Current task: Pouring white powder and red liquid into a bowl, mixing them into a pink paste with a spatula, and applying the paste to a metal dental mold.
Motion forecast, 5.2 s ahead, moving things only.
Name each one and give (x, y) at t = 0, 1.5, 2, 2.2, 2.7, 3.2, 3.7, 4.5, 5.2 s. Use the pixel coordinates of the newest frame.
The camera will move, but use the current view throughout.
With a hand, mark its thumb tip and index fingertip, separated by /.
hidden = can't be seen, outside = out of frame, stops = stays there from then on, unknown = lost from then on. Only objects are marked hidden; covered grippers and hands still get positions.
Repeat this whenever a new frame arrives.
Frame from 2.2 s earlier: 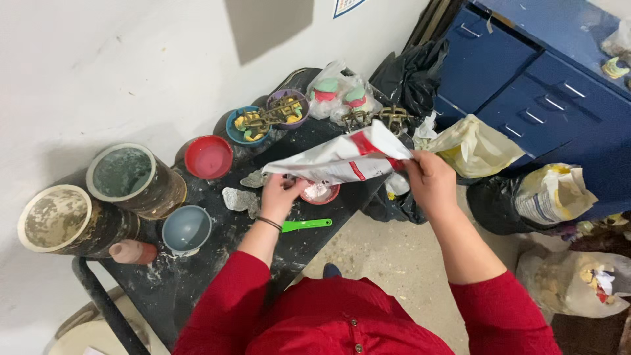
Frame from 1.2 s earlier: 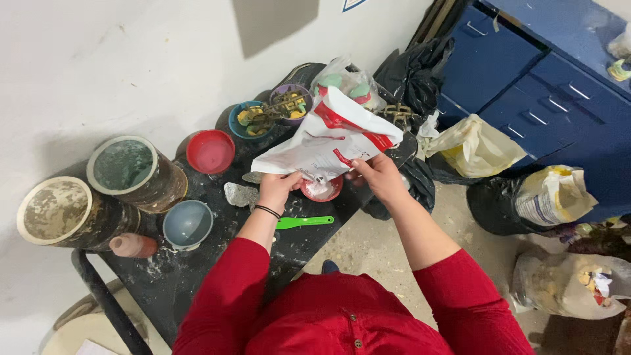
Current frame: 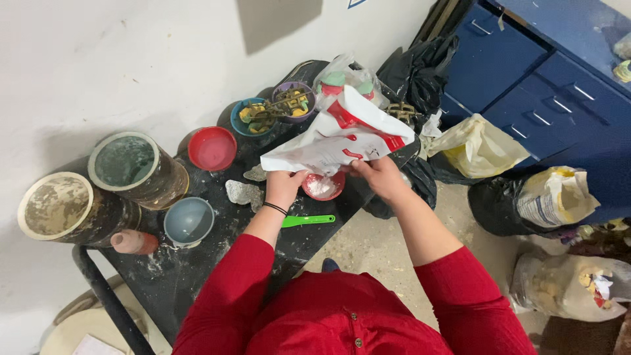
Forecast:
white and red powder bag: (337, 138) (337, 146) (345, 150) (345, 148) (345, 148) (346, 147) (345, 148) (360, 154) (397, 149)
left hand: (307, 162)/(303, 163) (309, 167)/(298, 167) (314, 165)/(302, 166) (309, 165)/(300, 174) (311, 165)/(301, 174) (308, 171)/(298, 168) (311, 166)/(299, 165) (309, 165)/(301, 164) (355, 126)/(365, 121)
right hand: (349, 163)/(347, 152) (347, 163)/(346, 154) (352, 171)/(350, 160) (352, 167)/(350, 158) (354, 170)/(354, 160) (349, 169)/(350, 159) (353, 170)/(352, 159) (362, 184)/(364, 173) (438, 170)/(447, 153)

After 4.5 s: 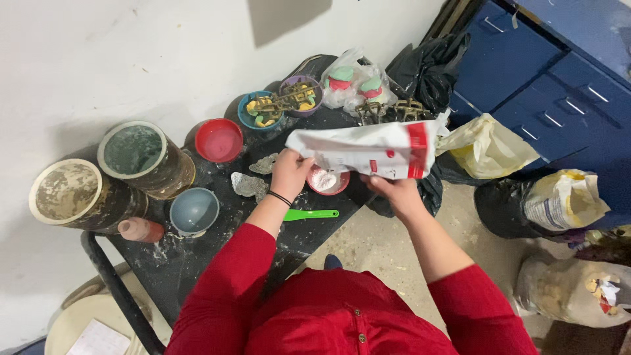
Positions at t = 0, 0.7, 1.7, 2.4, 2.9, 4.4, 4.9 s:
white and red powder bag: (365, 149) (401, 145) (311, 31) (319, 47) stops
red rubber mixing bowl: (327, 179) (327, 179) (327, 179) (324, 180) (312, 186) (283, 210) (299, 209)
red bowl of liquid: (219, 140) (219, 140) (219, 140) (219, 140) (219, 140) (336, 195) (340, 206)
left hand: (314, 159)/(306, 158) (361, 120)/(371, 115) (300, 205)/(298, 187) (315, 189)/(305, 179) (296, 197)/(289, 185) (259, 212)/(265, 201) (278, 206)/(283, 196)
right hand: (366, 179)/(369, 169) (444, 166)/(453, 150) (347, 18)/(348, 21) (346, 114)/(345, 114) (332, 176)/(327, 186) (350, 228)/(365, 213) (356, 234)/(373, 226)

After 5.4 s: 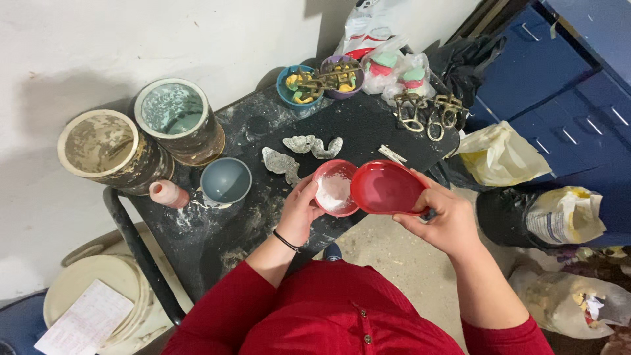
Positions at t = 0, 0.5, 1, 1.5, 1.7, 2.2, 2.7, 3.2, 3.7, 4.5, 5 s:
red rubber mixing bowl: (336, 188) (336, 189) (336, 191) (326, 191) (308, 196) (288, 211) (288, 211) (305, 209) (318, 189) (360, 184) (357, 184)
red bowl of liquid: (387, 188) (390, 186) (392, 183) (383, 170) (351, 141) (259, 114) stops
green plastic spatula: (352, 199) (352, 199) (352, 199) (352, 199) (352, 199) (352, 199) (352, 199) (352, 199) (352, 197) (376, 180) (367, 189)
pale clothespin: (392, 155) (392, 155) (392, 155) (392, 155) (392, 155) (392, 155) (392, 155) (414, 143) stops
left hand: (318, 180)/(320, 173) (317, 180)/(321, 174) (313, 181)/(320, 176) (303, 184)/(311, 182) (284, 190)/(298, 189) (266, 216)/(275, 202) (264, 208)/(277, 196) (278, 199)/(296, 192) (294, 180)/(310, 171) (337, 163)/(354, 164) (338, 162)/(354, 162)
right hand: (395, 218)/(412, 212) (397, 214)/(415, 209) (400, 212)/(416, 207) (394, 200)/(412, 191) (363, 170)/(374, 158) (268, 138)/(276, 134) (342, 179)/(343, 175) (415, 153)/(420, 148) (355, 204)/(357, 194) (395, 177)/(397, 183) (379, 185)/(385, 193)

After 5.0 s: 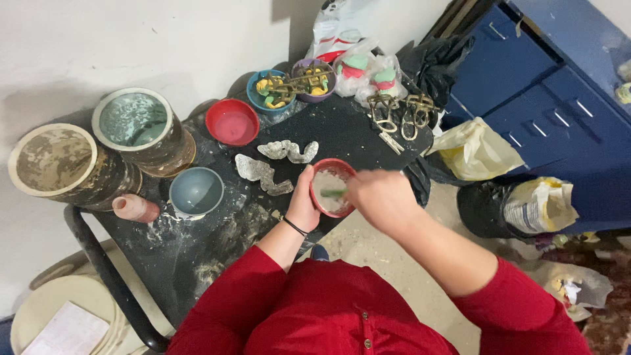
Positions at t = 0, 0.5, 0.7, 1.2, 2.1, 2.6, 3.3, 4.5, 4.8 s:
red rubber mixing bowl: (333, 187) (334, 188) (337, 188) (338, 191) (342, 196) (344, 194) (331, 180) (334, 175) (332, 174)
green plastic spatula: (337, 193) (354, 180) (344, 192) (365, 191) (362, 186) (361, 184) (354, 200) (348, 223) (350, 195)
left hand: (312, 165)/(330, 165) (311, 164)/(328, 168) (318, 162)/(334, 168) (320, 162)/(335, 171) (330, 170)/(343, 173) (330, 169)/(347, 161) (320, 165)/(323, 151) (329, 165)/(322, 149) (329, 154)/(325, 150)
right hand: (353, 188)/(360, 195) (366, 178)/(374, 182) (349, 185)/(358, 191) (370, 183)/(377, 188) (352, 196)/(363, 198) (367, 176)/(373, 175) (360, 197)/(372, 196) (336, 227)/(330, 208) (360, 202)/(347, 185)

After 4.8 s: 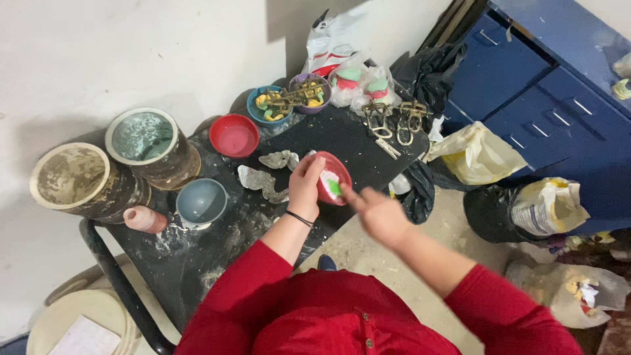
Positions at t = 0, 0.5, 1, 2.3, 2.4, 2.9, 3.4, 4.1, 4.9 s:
red rubber mixing bowl: (330, 178) (322, 186) (344, 191) (367, 167) (367, 167) (372, 168) (371, 176) (357, 172) (367, 163)
green plastic spatula: (337, 189) (344, 197) (367, 178) (373, 206) (377, 201) (389, 165) (395, 156) (365, 196) (381, 196)
left hand: (326, 159)/(322, 156) (321, 183)/(317, 162) (340, 207)/(337, 165) (362, 160)/(350, 139) (357, 156)/(352, 137) (369, 161)/(368, 138) (378, 163)/(373, 148) (358, 160)/(341, 147) (361, 157)/(358, 135)
right hand: (358, 204)/(344, 188) (349, 199)/(348, 208) (378, 177)/(373, 171) (371, 215)/(364, 195) (374, 212)/(367, 194) (396, 176)/(394, 163) (408, 158)/(401, 150) (359, 211)/(363, 199) (375, 206)/(369, 186)

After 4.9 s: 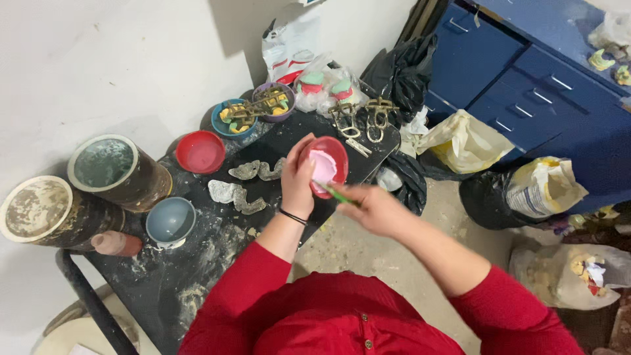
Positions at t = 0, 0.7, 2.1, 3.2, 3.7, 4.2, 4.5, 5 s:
red rubber mixing bowl: (324, 166) (332, 177) (328, 174) (345, 178) (348, 183) (329, 172) (335, 176) (331, 177)
green plastic spatula: (341, 196) (354, 175) (332, 188) (369, 154) (364, 156) (342, 199) (356, 183) (351, 188)
left hand: (317, 160)/(313, 139) (331, 174)/(326, 150) (323, 163)/(310, 149) (350, 182)/(347, 148) (348, 177)/(337, 157) (337, 175)/(317, 143) (317, 159)/(325, 150) (321, 161)/(321, 150)
right hand: (336, 208)/(329, 188) (362, 184)/(361, 170) (352, 211)/(339, 190) (384, 154)/(377, 141) (393, 155)/(376, 143) (348, 203)/(336, 202) (379, 186)/(361, 178) (365, 194)/(360, 198)

